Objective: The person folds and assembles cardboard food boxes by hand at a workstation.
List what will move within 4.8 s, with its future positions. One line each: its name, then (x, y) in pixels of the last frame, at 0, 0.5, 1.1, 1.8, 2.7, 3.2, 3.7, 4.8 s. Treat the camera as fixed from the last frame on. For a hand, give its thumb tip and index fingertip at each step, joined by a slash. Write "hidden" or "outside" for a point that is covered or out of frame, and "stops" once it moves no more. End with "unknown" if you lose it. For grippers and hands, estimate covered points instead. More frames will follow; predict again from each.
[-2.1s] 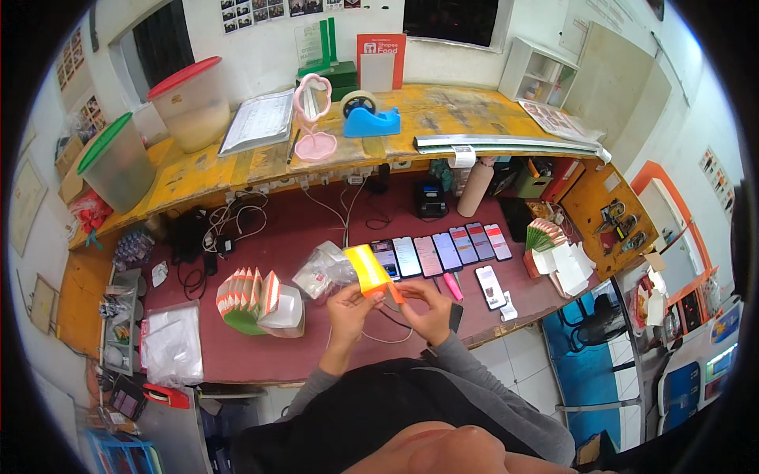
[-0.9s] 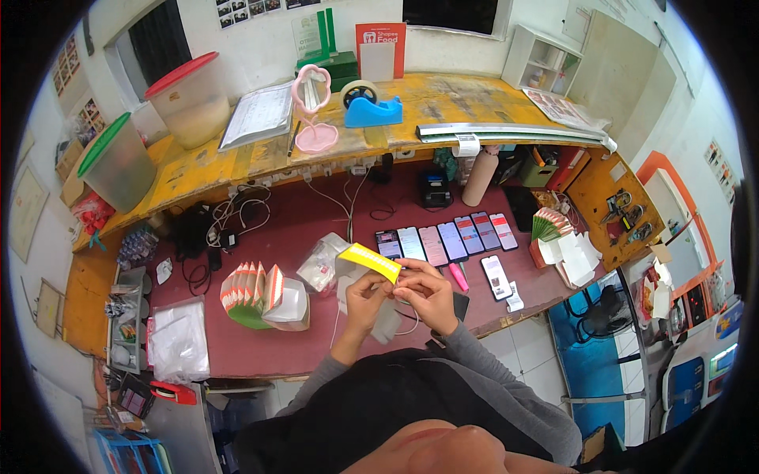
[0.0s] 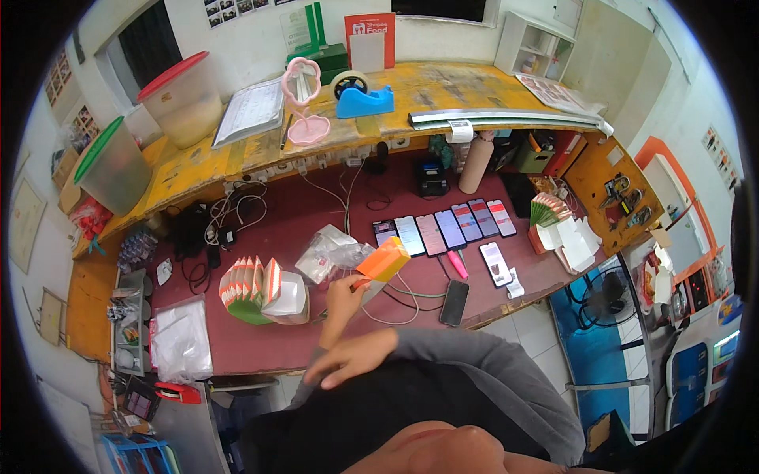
orange, green and white cardboard food box: (382, 264) (385, 272) (389, 282) (389, 283) (373, 285) (387, 283) (387, 281) (390, 277)
left hand: (369, 286)/(366, 279) (361, 295)/(360, 290) (375, 303)/(373, 294) (374, 304)/(372, 295) (369, 304)/(368, 296) stops
right hand: (324, 375)/(313, 364) (369, 281)/(370, 260) (509, 371)/(494, 352) (542, 360)/(497, 372) (406, 311)/(421, 258) (502, 360)/(525, 274) (505, 380)/(517, 292) (459, 385)/(410, 301)

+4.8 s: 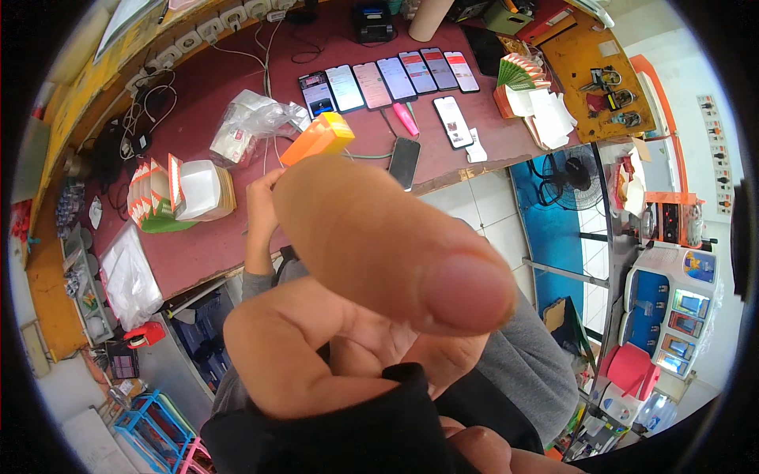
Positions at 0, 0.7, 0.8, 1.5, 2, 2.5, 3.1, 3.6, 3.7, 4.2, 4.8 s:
orange, green and white cardboard food box: (317, 141) (292, 158) (295, 157) (314, 147) (336, 136) (341, 193) (306, 206) (305, 209) (309, 207) (378, 171) (457, 211)
left hand: (293, 180)/(292, 174) (296, 177)/(294, 169) (297, 179)/(294, 170) (296, 178)/(293, 168) (291, 186)/(293, 176) (315, 183)/(313, 179) (326, 187)/(323, 183) (329, 222)/(325, 200) (327, 222)/(327, 201) (365, 127)/(352, 76) (450, 154)/(445, 153)
right hand: (395, 402)/(224, 273) (342, 180)/(321, 54) (338, 179)/(317, 54) (574, 352)/(677, 341) (289, 215)/(259, 185) (342, 179)/(335, 151) (369, 189)/(362, 184) (356, 199)/(345, 195) (352, 202)/(343, 200) (395, 186)/(402, 164) (472, 188)/(479, 178)

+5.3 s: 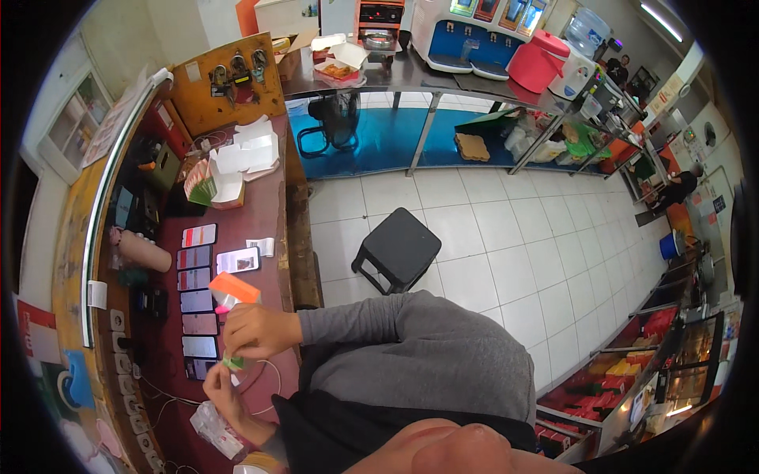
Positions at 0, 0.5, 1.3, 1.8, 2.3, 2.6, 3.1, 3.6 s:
orange, green and white cardboard food box: (237, 320) (234, 346) (245, 413) (227, 390) (233, 411) (223, 406) (225, 408) (194, 404)
left hand: (225, 365)/(229, 366) (224, 389)/(225, 381) (230, 411)/(229, 403) (226, 404)/(226, 397) (206, 398)/(205, 406) (210, 390)/(207, 393) (215, 388)/(209, 388) (189, 425)/(182, 412)
right hand: (241, 351)/(237, 352) (236, 383)/(232, 381) (226, 405)/(210, 403) (196, 335)/(189, 322) (216, 384)/(210, 380) (208, 384)/(199, 381) (212, 388)/(202, 383) (222, 374)/(182, 357)

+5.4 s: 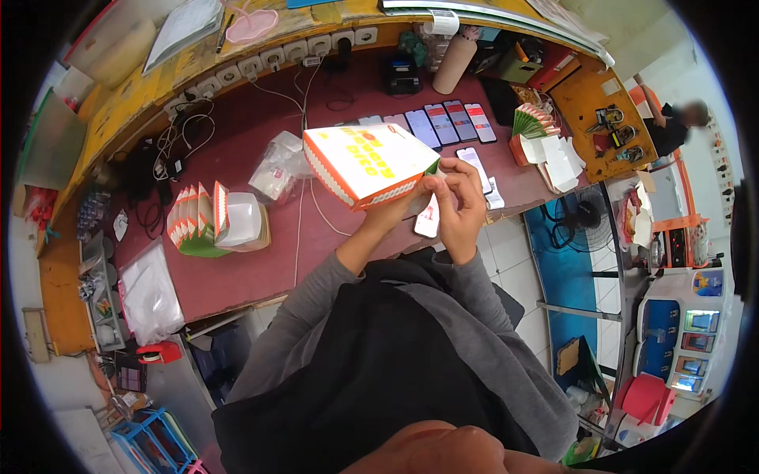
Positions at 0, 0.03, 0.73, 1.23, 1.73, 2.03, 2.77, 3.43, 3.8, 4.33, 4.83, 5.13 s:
orange, green and white cardboard food box: (372, 166) (372, 165) (399, 152) (391, 209) (398, 216) (375, 183) (316, 132) (201, 219) (205, 225) (238, 216) stops
left hand: (427, 181)/(418, 165) (427, 180)/(418, 164) (428, 187)/(425, 181) (347, 161)/(367, 142) (368, 155)/(380, 161) (326, 140)/(339, 141) (257, 185)/(255, 154) (179, 227)/(169, 222) (177, 233)/(172, 223) (218, 231)/(200, 232) (339, 185)/(321, 175) (404, 170)/(396, 162)
right hand: (437, 181)/(437, 183) (437, 181)/(437, 183) (437, 180)/(446, 174) (470, 210)/(437, 167) (414, 171)/(402, 167) (395, 171)/(388, 180) (312, 186)/(331, 137) (227, 244)/(195, 205) (242, 258)/(209, 220) (404, 205)/(404, 189) (478, 232)/(485, 225) (525, 189)/(535, 185)

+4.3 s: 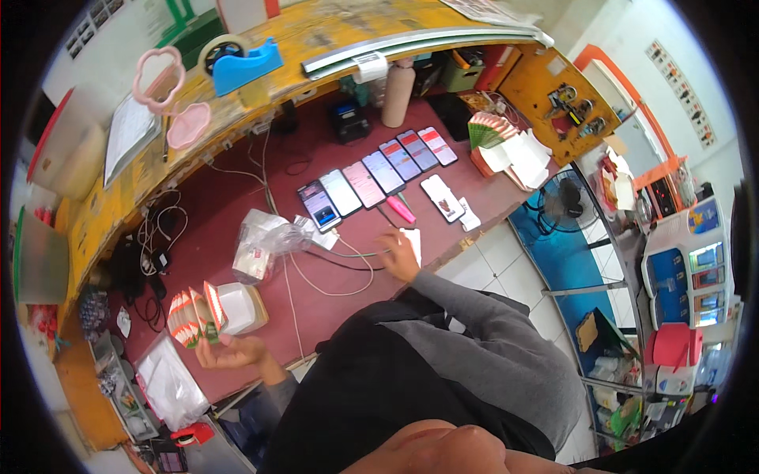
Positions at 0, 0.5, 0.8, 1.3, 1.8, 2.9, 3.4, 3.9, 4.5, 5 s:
orange, green and white cardboard food box: (524, 156) (524, 156) (524, 156) (524, 162) (506, 224) (451, 263) (478, 281) (476, 301) (451, 288) (414, 269)
left hand: (218, 333)/(202, 336) (311, 271)/(293, 266) (369, 234)/(360, 228) (424, 182)/(422, 176) (462, 197)/(448, 174) (422, 254)/(424, 252) (429, 260)/(428, 255) (442, 274)/(442, 267) (413, 285)/(415, 281) (441, 250)/(434, 252)
right hand: (383, 254)/(378, 239) (461, 257)/(465, 248) (498, 197)/(506, 190) (543, 177)/(542, 172) (562, 227)/(563, 230) (445, 262)/(446, 253) (454, 280)/(454, 274) (461, 283)/(470, 264) (499, 259)/(519, 253) (463, 267)/(464, 256)

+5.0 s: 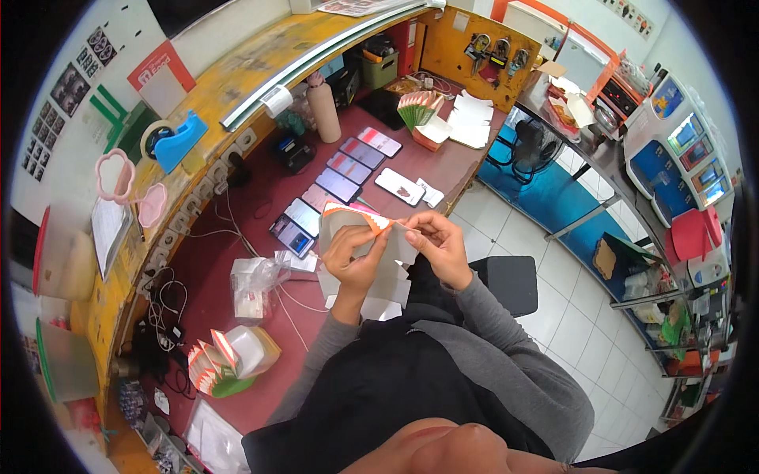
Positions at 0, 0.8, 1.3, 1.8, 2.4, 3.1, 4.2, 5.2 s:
orange, green and white cardboard food box: (365, 255) (369, 250) (379, 244) (347, 226) (340, 254) (326, 253) (393, 203) (393, 241)
left hand: (384, 229)/(375, 232) (384, 229)/(379, 224) (386, 234)/(383, 225) (343, 227)/(342, 215) (387, 238)/(378, 226) (378, 239)/(360, 224) (396, 260)/(392, 247) (381, 246)/(389, 242)
right hand: (409, 235)/(408, 226) (396, 226)/(389, 217) (391, 232)/(394, 225) (420, 229)/(398, 212) (397, 236)/(398, 227) (396, 238)/(395, 230) (431, 212)/(436, 203) (399, 248)/(398, 242)

